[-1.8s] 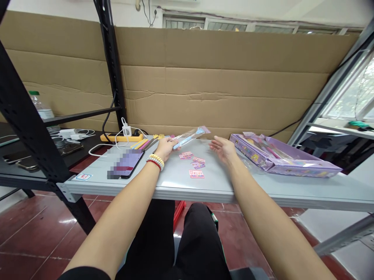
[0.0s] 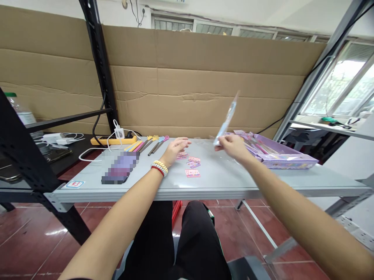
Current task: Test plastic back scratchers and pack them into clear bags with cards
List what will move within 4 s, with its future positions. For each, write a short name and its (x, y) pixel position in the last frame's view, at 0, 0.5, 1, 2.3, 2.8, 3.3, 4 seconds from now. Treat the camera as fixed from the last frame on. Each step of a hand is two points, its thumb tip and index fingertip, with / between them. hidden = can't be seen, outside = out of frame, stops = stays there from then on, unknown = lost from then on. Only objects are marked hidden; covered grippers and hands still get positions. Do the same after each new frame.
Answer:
bagged blue back scratcher with card: (227, 121) (237, 130) (244, 137) hidden hidden hidden hidden
clear plastic bag: hidden hidden hidden (215, 144) (213, 145) (205, 137) (167, 131)
left hand: (187, 142)/(193, 145) (186, 148)/(186, 152) (183, 149)/(185, 152) (173, 154)/(175, 153) (173, 154)/(175, 154) (178, 152)/(179, 153) (176, 135)/(178, 143)

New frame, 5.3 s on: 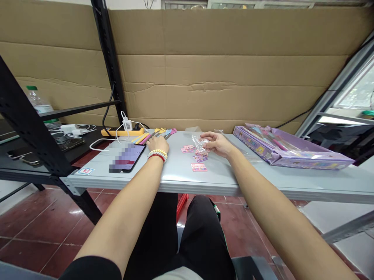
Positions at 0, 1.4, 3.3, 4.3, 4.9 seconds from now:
blue-claw telescopic back scratcher: (166, 134) (176, 124) (234, 129) (228, 133) (233, 133)
left hand: (162, 142)/(161, 141) (173, 135)/(171, 137) (147, 134)/(141, 132) (189, 141)/(190, 142) (187, 142)/(187, 143)
right hand: (203, 147)/(202, 137) (202, 145)/(201, 144) (225, 118)/(220, 130) (227, 128)/(223, 132) (235, 127)/(229, 131)

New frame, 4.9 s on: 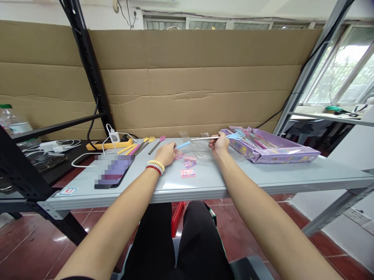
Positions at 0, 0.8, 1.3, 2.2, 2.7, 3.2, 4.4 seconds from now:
blue-claw telescopic back scratcher: (216, 138) (213, 136) (175, 121) (167, 140) (183, 144) (173, 144) (186, 129)
light blue handle sleeve: (182, 145) (187, 149) (171, 160) (165, 159) (174, 162) (169, 161) (174, 138)
left hand: (175, 149)/(176, 150) (180, 154)/(184, 154) (170, 166)/(173, 166) (169, 169)/(173, 165) (170, 168)/(173, 165) (168, 169)/(172, 166) (169, 143)/(171, 146)
right hand: (218, 131)/(214, 136) (211, 132)/(211, 137) (159, 101)/(174, 112) (158, 118)/(171, 129) (176, 117)/(184, 133) (160, 122)/(172, 135) (184, 117)/(187, 126)

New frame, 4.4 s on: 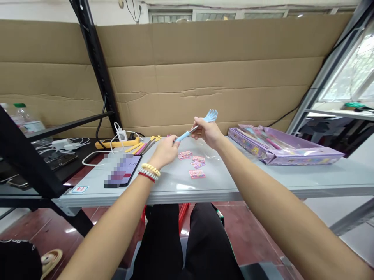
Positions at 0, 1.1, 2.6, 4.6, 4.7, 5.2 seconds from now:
blue-claw telescopic back scratcher: (196, 128) (186, 135) (177, 145) hidden (208, 144) (200, 143)
light blue handle sleeve: (183, 137) (178, 143) hidden hidden hidden hidden
clear plastic bag: (197, 141) (197, 141) (197, 141) (197, 141) (199, 144) (187, 138)
left hand: (178, 143)/(180, 145) (179, 144)/(180, 143) (171, 150)/(172, 147) (182, 150)/(182, 154) stops
right hand: (195, 115)/(197, 125) (187, 146)/(187, 145) (191, 167)/(198, 161) unknown

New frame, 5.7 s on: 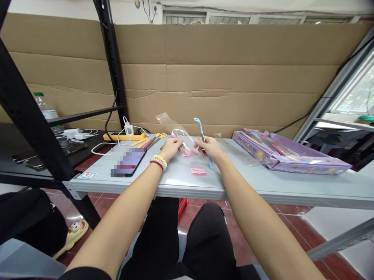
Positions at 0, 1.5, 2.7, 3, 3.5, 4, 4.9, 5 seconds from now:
blue-claw telescopic back scratcher: (205, 142) (212, 164) (192, 159) (172, 171) (182, 165) (193, 158) (220, 142) (223, 144)
light blue handle sleeve: (210, 162) (86, 172) (71, 157) (97, 176) (84, 169) (71, 161) (212, 151) (217, 154)
clear plastic bag: (176, 131) (178, 147) (178, 147) (178, 147) (178, 147) hidden hidden hidden
left hand: (183, 141)/(183, 148) (118, 171)/(123, 172) (112, 159)/(110, 158) (139, 177)/(139, 174) (143, 171)/(139, 171) (116, 160)/(114, 160) (181, 136)/(179, 136) (177, 142)/(171, 140)
right hand: (194, 140)/(203, 145) (299, 147)/(305, 157) (295, 153)/(301, 162) (227, 167)/(232, 176) (254, 155)/(260, 164) (297, 151)/(301, 163) (225, 124)/(221, 134) (225, 131)/(223, 138)

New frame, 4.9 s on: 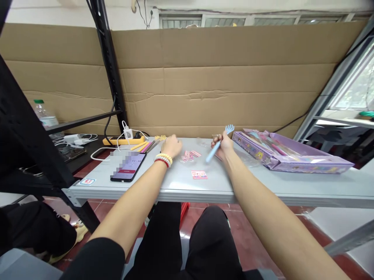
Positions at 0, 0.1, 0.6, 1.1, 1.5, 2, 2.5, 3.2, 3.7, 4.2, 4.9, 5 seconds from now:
blue-claw telescopic back scratcher: (220, 143) (223, 146) (212, 156) (207, 151) (202, 149) (201, 149) (200, 147) (200, 148) (183, 141) (180, 137) (182, 133) (178, 132)
light blue handle sleeve: (213, 152) (217, 156) (220, 168) (215, 165) (215, 161) hidden hidden hidden (192, 146) (191, 142) (185, 144) (183, 143)
clear plastic bag: hidden hidden (180, 131) (179, 123) (154, 121) (150, 122) (146, 117) (163, 125) (159, 127) (169, 134) (179, 127) (176, 128)
left hand: (181, 139)/(179, 139) (177, 145)/(171, 143) (181, 140)/(175, 133) (190, 140)/(186, 142) (174, 132)/(173, 137) (175, 131)/(174, 136) (173, 129)/(174, 135) (187, 134)/(185, 138) (182, 133)/(179, 136) (183, 135)/(183, 138) (195, 145)/(192, 148) (192, 145)/(189, 146)
right hand: (225, 125)/(221, 136) (225, 132)/(223, 139) (197, 146)/(198, 148) (196, 145)/(198, 147) (195, 146)/(196, 149) (195, 148)/(197, 151) (194, 145)/(199, 151) (191, 146)/(196, 144) (191, 147)/(195, 144) (195, 152)/(194, 144) (189, 159)/(191, 151) (195, 152)/(196, 149)

